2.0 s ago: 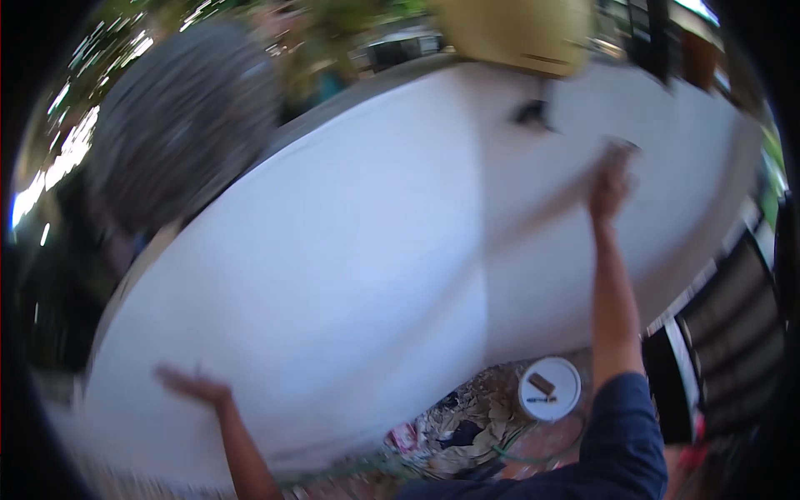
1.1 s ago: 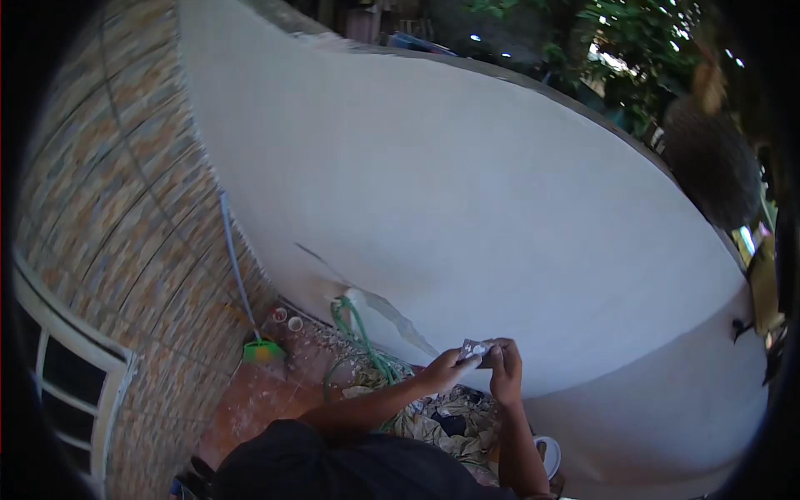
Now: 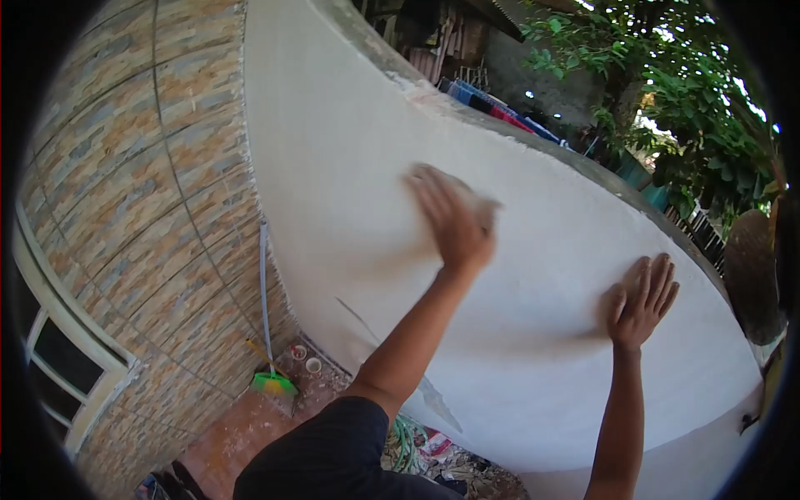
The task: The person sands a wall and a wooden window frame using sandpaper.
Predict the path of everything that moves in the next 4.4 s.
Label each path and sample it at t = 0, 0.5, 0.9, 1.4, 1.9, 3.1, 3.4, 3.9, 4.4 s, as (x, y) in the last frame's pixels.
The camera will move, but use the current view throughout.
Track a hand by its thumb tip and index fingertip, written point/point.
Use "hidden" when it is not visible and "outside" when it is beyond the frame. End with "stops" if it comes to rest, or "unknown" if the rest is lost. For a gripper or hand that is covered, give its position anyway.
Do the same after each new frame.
folded piece of sandpaper: (465, 196) (460, 184) (431, 142) (419, 129) (387, 104) (504, 177) (468, 146) (594, 226) (487, 144)
left hand: (483, 198)/(434, 170) (504, 199)/(434, 163) (479, 150)/(404, 126) (469, 135)/(391, 117) (424, 104)/(356, 98) (550, 197)/(479, 162) (493, 146)/(431, 134) (617, 237)/(570, 201) (506, 148)/(472, 131)

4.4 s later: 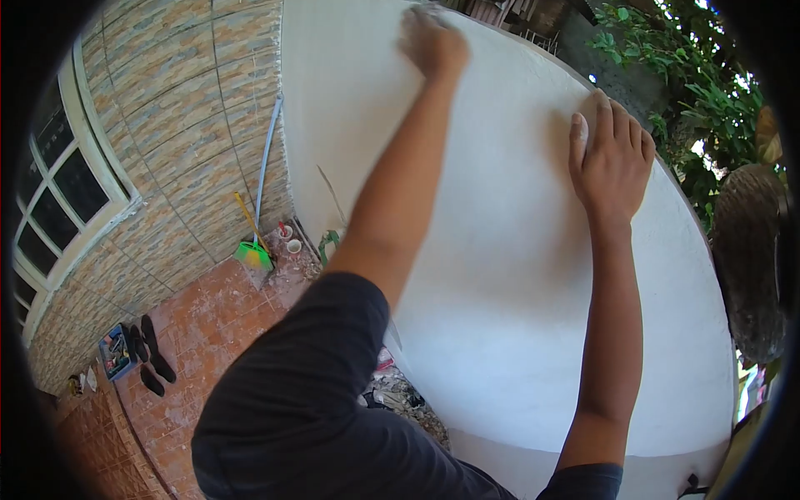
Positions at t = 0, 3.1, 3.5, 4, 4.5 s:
folded piece of sandpaper: (428, 18) (357, 25) (381, 25) (357, 15) (347, 16)
left hand: (443, 21)/(418, 9) (368, 28)/(359, 14) (388, 38)/(384, 19) (361, 19)/(354, 6) (356, 25)/(348, 11)
right hand: (581, 117)/(602, 95) (619, 132)/(637, 116) (613, 135)/(635, 119) (613, 135)/(637, 121) (621, 144)/(645, 130)

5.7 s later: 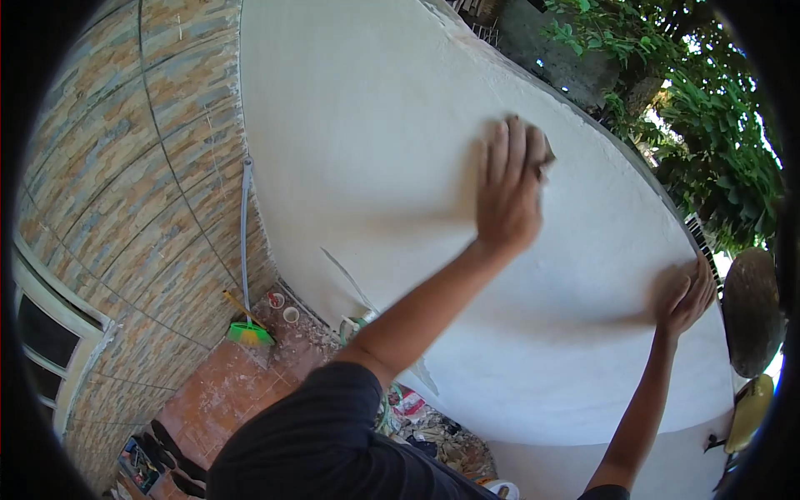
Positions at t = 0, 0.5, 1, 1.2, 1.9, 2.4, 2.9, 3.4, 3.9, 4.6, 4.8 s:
folded piece of sandpaper: (538, 152) (537, 131) (545, 122) (615, 186) (619, 190) (580, 173) (539, 167) (535, 181) (529, 210) (540, 243) (526, 233)
left hand: (522, 158)/(524, 122) (533, 150)/(531, 111) (555, 149)/(551, 112) (615, 214)/(620, 179) (620, 212)/(629, 182) (597, 204)/(604, 175) (555, 192)/(544, 163) (555, 207)/(544, 178) (549, 233)/(537, 205) (543, 252)/(534, 226) (538, 258)/(529, 231)
right hand: (689, 274)/(703, 253) (683, 268)/(699, 248) (691, 300)/(710, 279) (696, 308)/(715, 291) (697, 312)/(715, 294) (700, 312)/(717, 293) (701, 312)/(716, 293) (702, 311)/(713, 289) stops

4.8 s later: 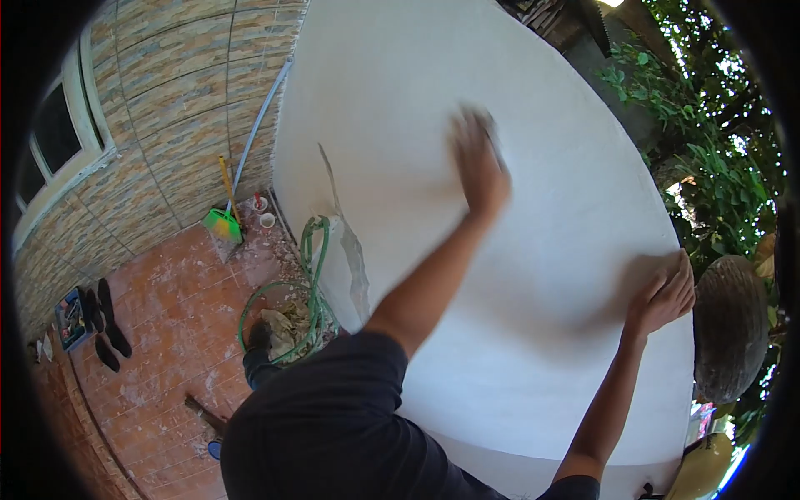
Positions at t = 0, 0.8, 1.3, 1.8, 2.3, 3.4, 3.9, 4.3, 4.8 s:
folded piece of sandpaper: (486, 130) (427, 89) (389, 118) (404, 173) (378, 328) (464, 473) (440, 396) (446, 400) (569, 341)
left hand: (494, 160)/(490, 128) (435, 106)/(427, 87) (407, 133)/(395, 120) (410, 183)/(403, 170) (372, 314)/(380, 315) (169, 471)/(170, 475) (125, 370)/(127, 376) (135, 357)/(135, 363) (164, 232)/(160, 240)
right hand: (667, 266)/(684, 250) (671, 271)/(686, 253) (670, 271)/(687, 256) (660, 263)/(686, 247) (414, 329)/(391, 307) (471, 464)/(468, 461) (435, 391)/(440, 385) (447, 387)/(447, 387) (572, 328)/(581, 333)

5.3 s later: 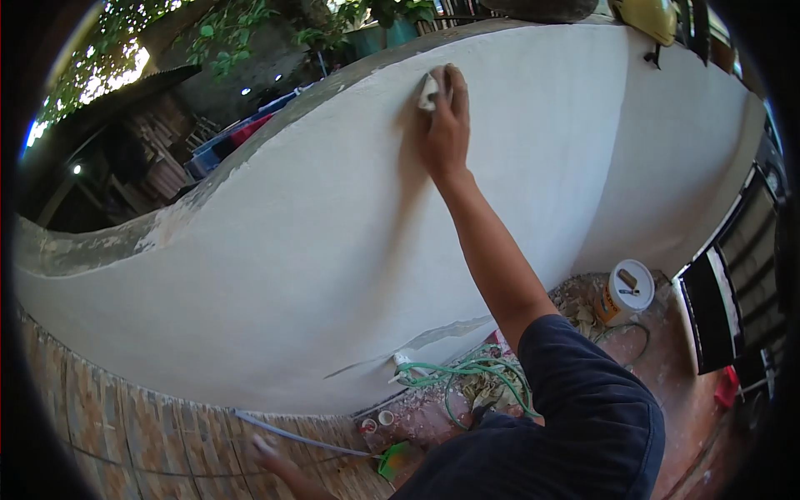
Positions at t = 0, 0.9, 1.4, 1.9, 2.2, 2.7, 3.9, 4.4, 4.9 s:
folded piece of sandpaper: (431, 91) (444, 78) (428, 89) (431, 88) (521, 50) (510, 72) (542, 54) (555, 55) (498, 103)
left hand: (251, 437)/(261, 442) (183, 314)/(156, 326) stops
right hand: (422, 103)/(444, 71) (437, 88)/(448, 65) (414, 94)/(443, 74) (439, 108)/(435, 66) (509, 70)/(519, 44) (508, 81)/(527, 60) (531, 60)/(541, 52) (548, 60)/(551, 63) (485, 117)/(486, 93)

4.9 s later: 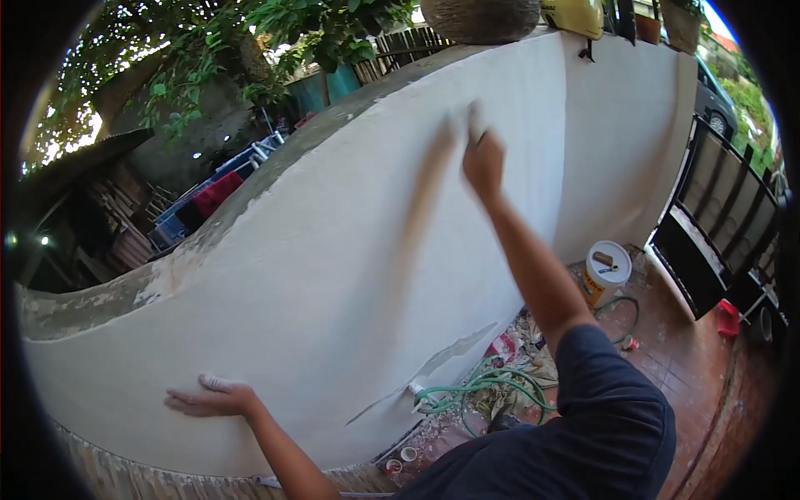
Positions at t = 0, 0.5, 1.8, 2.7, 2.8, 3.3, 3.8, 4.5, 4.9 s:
folded piece of sandpaper: (475, 120) (357, 211) (367, 239) (299, 315) (313, 332) (556, 418) (660, 448) (691, 483) hidden
left hand: (198, 377)/(168, 392) (217, 366)/(178, 377) (152, 405)/(122, 412) (162, 406)/(128, 410) (167, 407)/(133, 410) (331, 439)/(329, 433) (654, 452)/(655, 451) (701, 485)/(702, 485) unknown
right hand: (466, 133)/(463, 113) (358, 236)/(347, 199) (380, 258)/(384, 233) (302, 333)/(284, 308) (318, 351)/(300, 330) (566, 416)/(561, 406) (664, 449)/(660, 443) (692, 478)/(691, 472) unknown

